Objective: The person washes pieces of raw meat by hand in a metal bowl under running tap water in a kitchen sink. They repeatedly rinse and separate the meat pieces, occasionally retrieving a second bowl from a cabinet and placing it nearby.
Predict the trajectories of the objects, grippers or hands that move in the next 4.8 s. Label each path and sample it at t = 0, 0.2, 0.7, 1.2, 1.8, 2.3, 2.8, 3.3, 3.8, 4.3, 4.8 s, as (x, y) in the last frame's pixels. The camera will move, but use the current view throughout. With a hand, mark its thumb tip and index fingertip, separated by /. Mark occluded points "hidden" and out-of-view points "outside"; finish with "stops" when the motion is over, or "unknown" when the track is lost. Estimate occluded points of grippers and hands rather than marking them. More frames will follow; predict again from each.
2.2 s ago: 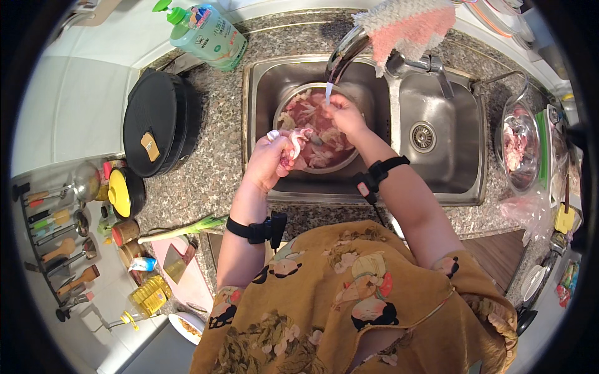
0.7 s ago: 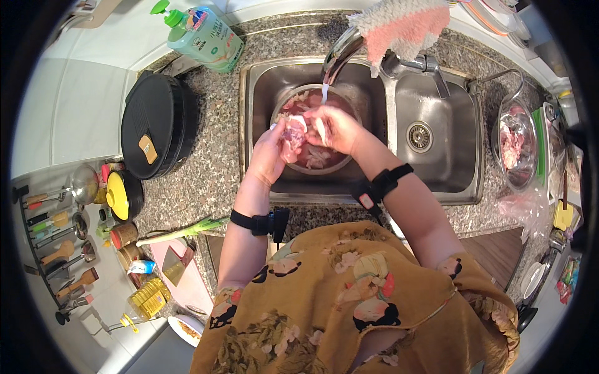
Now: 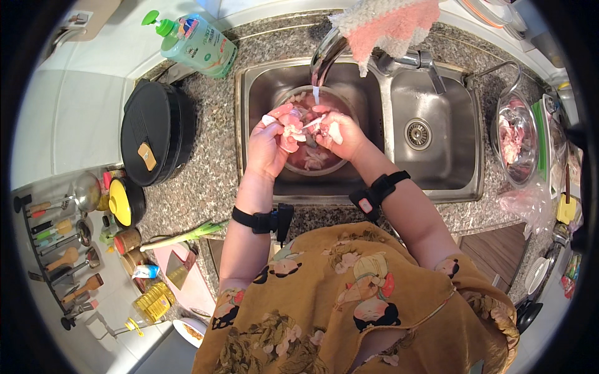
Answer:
handful of raw meat pieces: (296, 129) (302, 130) (314, 116) (313, 121) (315, 122) (303, 125) (286, 135) (310, 119) (319, 106) (313, 113) (304, 116)
left hand: (283, 127)/(290, 107) (287, 126)/(296, 102) (285, 124)/(289, 99) (298, 116)/(311, 106) (294, 116)/(297, 117) (304, 128)/(305, 125) (289, 128)/(292, 124) (283, 97)/(301, 95) (321, 100)/(314, 89) (299, 99)/(298, 84) (265, 101)/(292, 93)
right hand: (324, 119)/(317, 111) (319, 123)/(307, 126) (330, 107)/(316, 103) (321, 110)/(304, 108) (322, 104)/(317, 100) (315, 119)/(313, 118) (339, 95)/(340, 90) (324, 109)/(306, 106) (321, 88)/(309, 91) (317, 89)/(303, 89) (322, 85)/(292, 95)

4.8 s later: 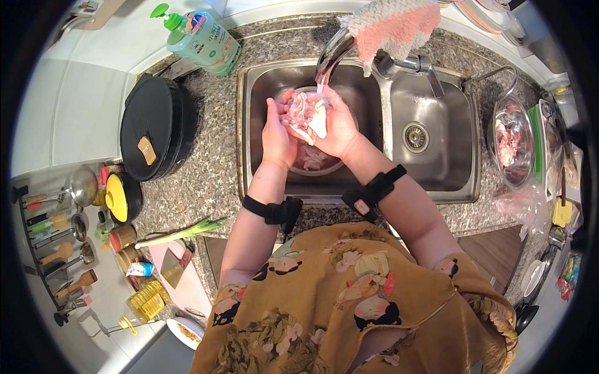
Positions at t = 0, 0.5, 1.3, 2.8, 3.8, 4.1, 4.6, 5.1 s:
handful of raw meat pieces: (306, 115) (313, 122) (538, 131) hidden hidden hidden hidden hidden
handful of raw meat pieces: hidden hidden hidden hidden (305, 123) (309, 113) (309, 108) (324, 111)
left hand: (268, 99)/(294, 92) (272, 117)/(300, 117) (265, 129)/(288, 129) (272, 136)/(282, 133) (283, 103)/(300, 101) (280, 101)/(298, 94) (271, 100)/(301, 84) (302, 111)/(308, 88)
right hand: (325, 85)/(295, 94) (311, 104)/(305, 103) (545, 118)/(536, 112) (318, 159)/(317, 145) (300, 121)/(293, 105) (327, 94)/(315, 86) (333, 86)/(315, 80) (333, 82)/(316, 85)

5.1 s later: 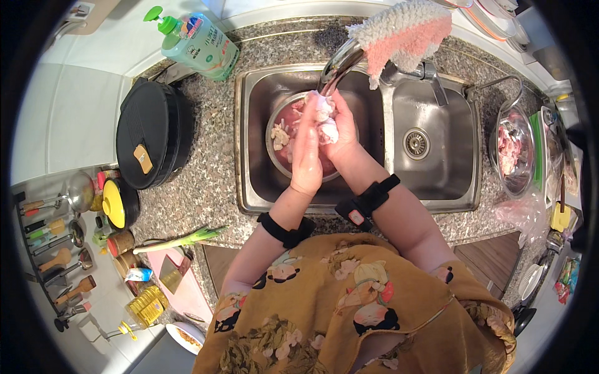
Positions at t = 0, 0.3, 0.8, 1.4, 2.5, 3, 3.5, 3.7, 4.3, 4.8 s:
handful of raw meat pieces: (325, 120) (316, 120) (309, 119) (308, 122) (513, 146) (510, 151) hidden hidden hidden hidden
left hand: (304, 122)/(309, 97) (281, 114)/(295, 97) (281, 108)/(295, 92) (287, 111)/(296, 98) (259, 136)/(270, 133) (263, 137)/(268, 137) (285, 133)/(293, 135) (292, 134)/(300, 135) (304, 140)/(305, 139) (299, 142)/(296, 140)
right hand: (335, 90)/(317, 92) (331, 94)/(317, 89) (324, 101)/(308, 91) (309, 111)/(300, 102) (530, 137)/(518, 125) (533, 139)/(529, 132) (325, 125)/(329, 128) (322, 124)/(328, 128) (311, 141)/(315, 141) (317, 122)/(328, 105)

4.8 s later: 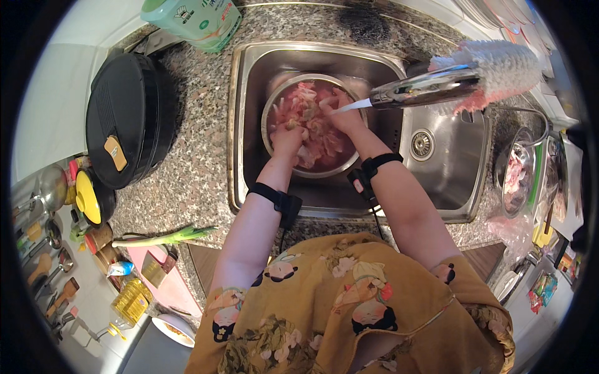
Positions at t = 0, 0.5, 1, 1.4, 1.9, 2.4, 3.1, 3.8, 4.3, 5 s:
handful of raw meat pieces: (304, 120) (308, 119) (308, 124) (317, 133) (322, 132) (328, 135) (323, 142) (480, 168) (517, 177) hidden
left hand: (297, 128)/(293, 124) (309, 130)/(307, 120) (295, 114)/(306, 119) (306, 125)/(310, 121) (294, 120)/(303, 114) (301, 120)/(324, 117) (281, 128)/(317, 115) (247, 130)/(267, 123) (254, 133)/(267, 125) (273, 135)/(281, 131)
right hand: (320, 108)/(334, 89) (313, 122)/(314, 113) (313, 119)/(308, 116) (326, 114)/(319, 120) (337, 124)/(317, 118) (335, 134)/(320, 125) (323, 128)/(316, 125) (499, 171)/(491, 154) (542, 177)/(539, 170) (304, 130)/(304, 105)

